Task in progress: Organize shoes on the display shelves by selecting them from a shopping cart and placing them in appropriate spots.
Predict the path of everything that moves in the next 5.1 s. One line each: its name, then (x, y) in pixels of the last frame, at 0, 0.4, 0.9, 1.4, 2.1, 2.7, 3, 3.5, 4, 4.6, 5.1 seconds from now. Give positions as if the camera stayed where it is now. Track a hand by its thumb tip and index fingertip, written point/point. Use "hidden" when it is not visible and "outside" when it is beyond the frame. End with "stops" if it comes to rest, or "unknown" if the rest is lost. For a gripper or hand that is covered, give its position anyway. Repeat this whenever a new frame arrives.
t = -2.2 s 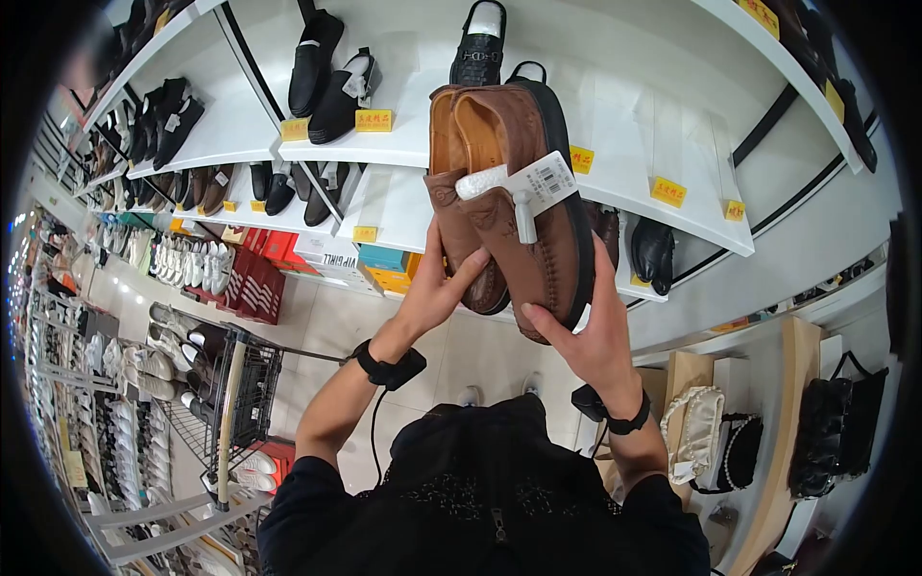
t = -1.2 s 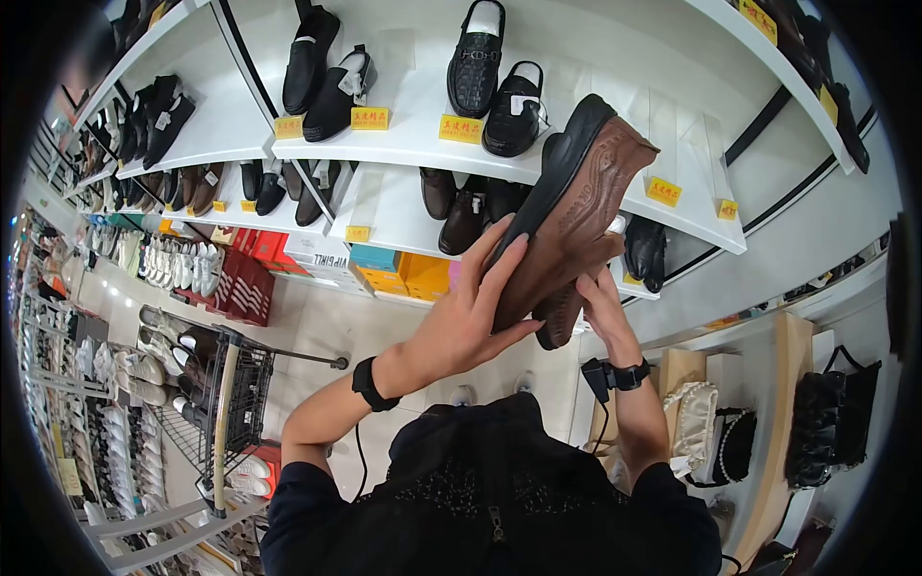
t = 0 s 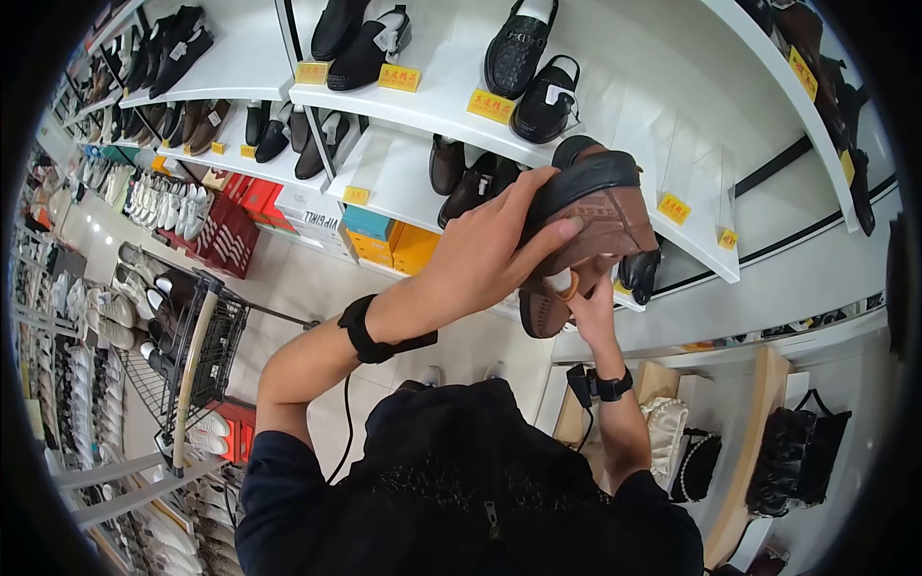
brown leather loafer: (591, 209) (565, 214) (543, 261) (626, 289) (718, 166) (694, 137) stops
brown leather loafer with tag: (550, 295) (570, 295) (595, 299) (658, 307) (734, 212) (691, 192) (686, 186) (684, 187) (695, 187) stops
left hand: (571, 230)/(549, 176) (564, 264)/(530, 161) (535, 194)/(547, 198) (639, 308)/(623, 266) (752, 208)/(728, 150) (719, 169)/(703, 114) (714, 169)/(693, 112) (710, 173)/(685, 108) (707, 166)/(674, 128) stops
right hand: (553, 284)/(566, 255) (562, 280)/(580, 251) (581, 338)/(596, 301) (634, 348)/(646, 322) (742, 224)/(746, 221) (705, 191)/(704, 199) (698, 184)/(700, 190) (698, 182)/(697, 186) (701, 200)/(717, 198) stops

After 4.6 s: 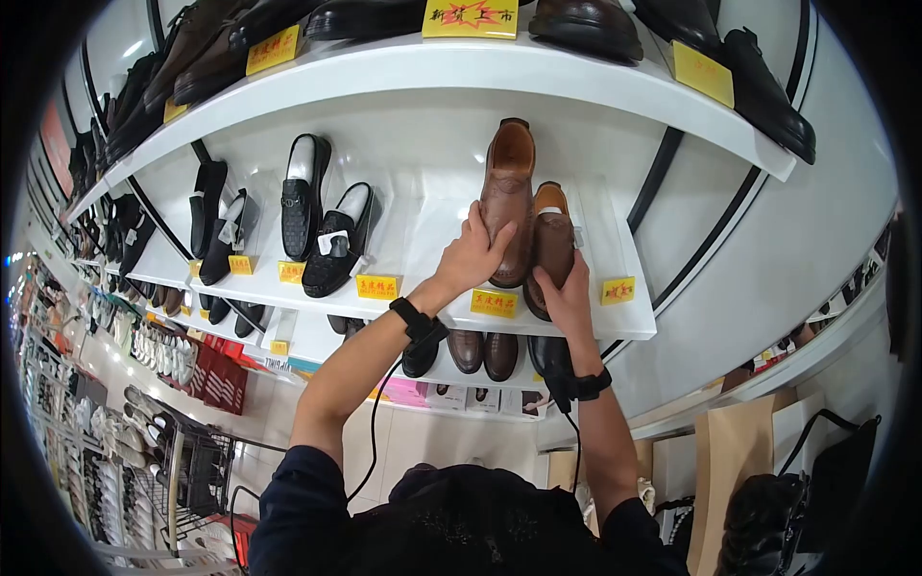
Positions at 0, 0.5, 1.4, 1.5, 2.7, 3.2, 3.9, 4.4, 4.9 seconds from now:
left hand: (513, 227)/(473, 204) (516, 233)/(467, 206) (517, 292)/(467, 250) (518, 291)/(470, 251) (517, 286)/(469, 243) (464, 312)/(445, 278) (245, 494)/(245, 499) (166, 482)/(170, 485) (113, 471)/(127, 479)
right hand: (537, 270)/(576, 249) (540, 267)/(578, 250) (532, 292)/(567, 265) (532, 292)/(569, 264) (533, 294)/(575, 269) (562, 308)/(567, 292) (333, 459)/(332, 454) (188, 438)/(191, 438) (129, 406)/(134, 408)

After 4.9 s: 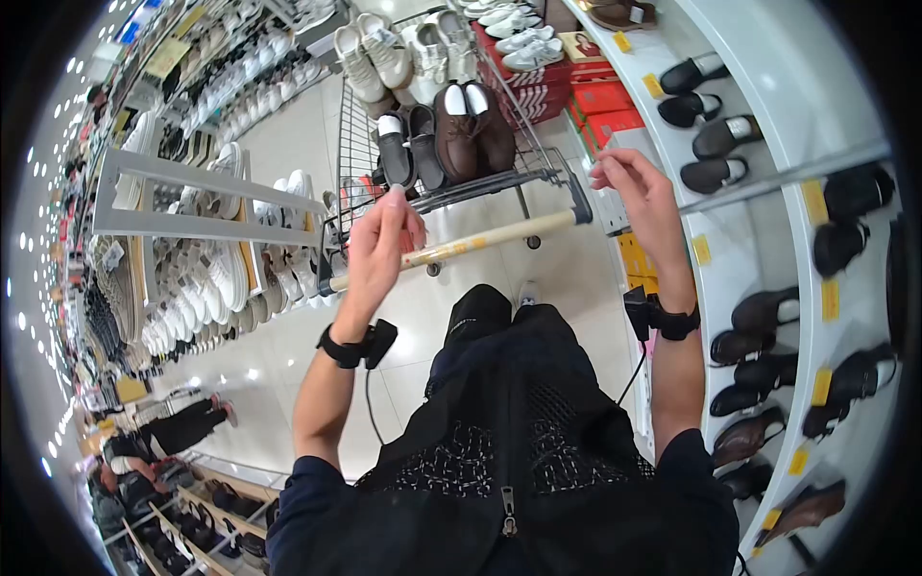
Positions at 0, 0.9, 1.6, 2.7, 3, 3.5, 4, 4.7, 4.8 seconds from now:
metal shopping cart: (439, 151) (439, 151) (439, 151) (418, 116) (410, 87) (387, 45) (375, 3) outside outside
black slip-on shoe: (395, 151) (398, 152) (381, 137) (364, 109) stops
dark brown lace-up shoe: (455, 132) (456, 134) (446, 132) (472, 85) stops
left hand: (389, 190)/(411, 225) (419, 147)/(377, 145) (400, 139)/(376, 136) (402, 220)/(387, 219) (395, 171)/(381, 171) (369, 95)/(357, 99) (352, 30)/(342, 35) outside outside
right hand: (605, 161)/(594, 158) (452, 136)/(485, 118) (449, 130)/(472, 119) (462, 193)/(483, 185) (452, 144)/(474, 139) (419, 72)/(440, 70) (391, 10)/(407, 9) outside outside

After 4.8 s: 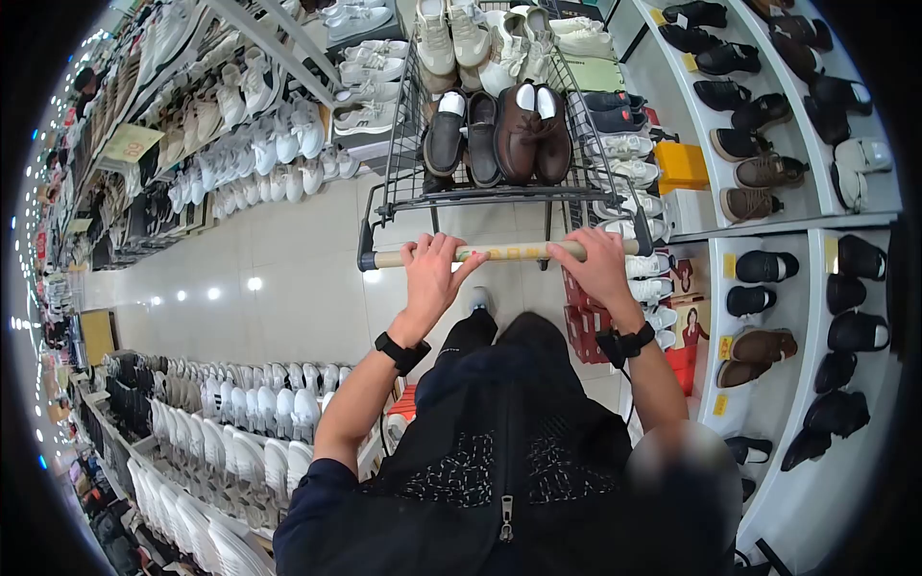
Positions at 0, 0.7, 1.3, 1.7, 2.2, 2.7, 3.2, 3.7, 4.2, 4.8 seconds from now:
metal shopping cart: (497, 138) outside outside outside outside outside outside outside stops
left hand: (481, 255)/(460, 246) (478, 36)/(462, 39) outside outside outside outside outside outside outside outside
right hand: (551, 248)/(569, 242) (533, 31)/(547, 36) outside outside outside outside outside outside outside outside

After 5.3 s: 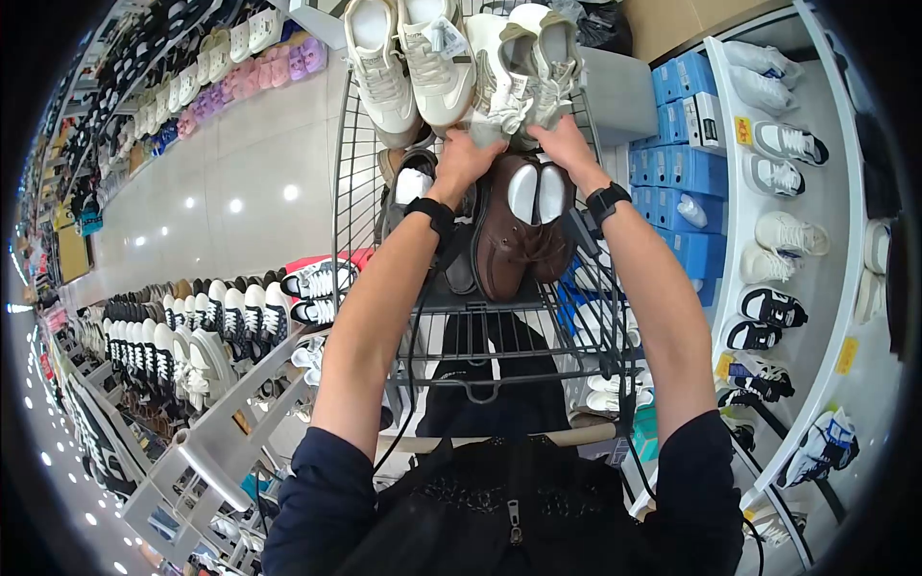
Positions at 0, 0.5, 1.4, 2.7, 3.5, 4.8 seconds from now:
white lace-up sneaker: (496, 84) (493, 88) (488, 95) (570, 314) (592, 338) (592, 496)
white lace-up sneaker with tag: (552, 72) (550, 76) (547, 92) (651, 310) (683, 387) (588, 516)
left hand: (504, 144)/(453, 133) (496, 140)/(438, 125) (491, 139)/(471, 139) (553, 465)/(547, 387) (564, 491)/(556, 416) (562, 537)/(590, 502)
right hand: (529, 129)/(542, 115) (521, 120)/(528, 119) (554, 128)/(543, 141) (645, 444)/(687, 378) (614, 505)/(689, 473) (568, 554)/(588, 534)

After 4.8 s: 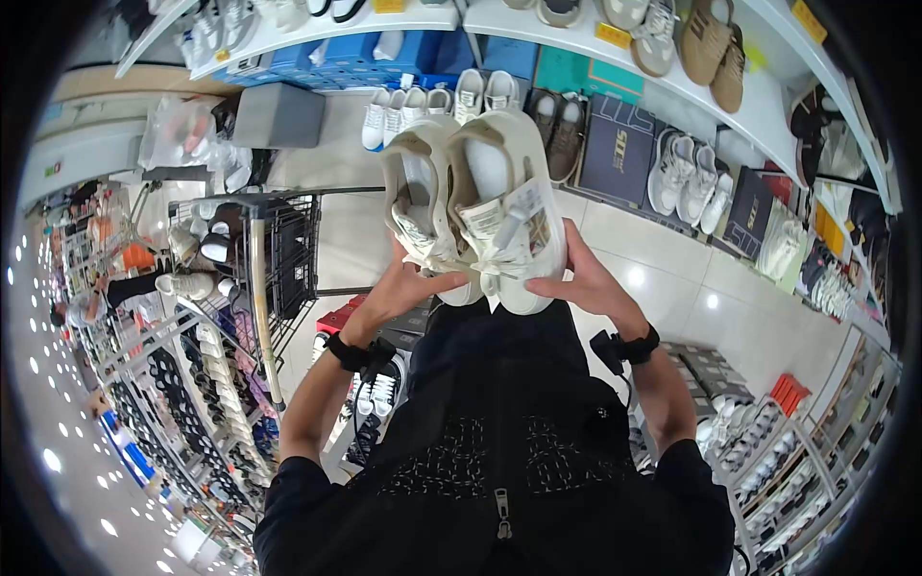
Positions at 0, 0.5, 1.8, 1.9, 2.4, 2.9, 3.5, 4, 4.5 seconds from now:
white lace-up sneaker: (425, 209) (537, 199) (601, 146) (597, 149) (611, 147) (625, 143) hidden hidden hidden
white lace-up sneaker with tag: (507, 213) (591, 219) (635, 159) (636, 162) (636, 162) (636, 162) hidden hidden hidden
left hand: (462, 282)/(429, 214) (547, 252)/(521, 203) (601, 181)/(574, 145) (600, 181)/(573, 149) (609, 182)/(586, 149) (606, 181)/(602, 173) (308, 326)/(314, 317) (209, 382)/(211, 377) (167, 328)/(171, 320)
right hand: (531, 284)/(538, 222) (598, 263)/(610, 227) (649, 178)/(641, 177) (640, 191)/(635, 194) (634, 200)/(632, 200) (666, 188)/(656, 185) (379, 168)/(372, 167) (160, 266)/(165, 267) (159, 265)/(166, 264)

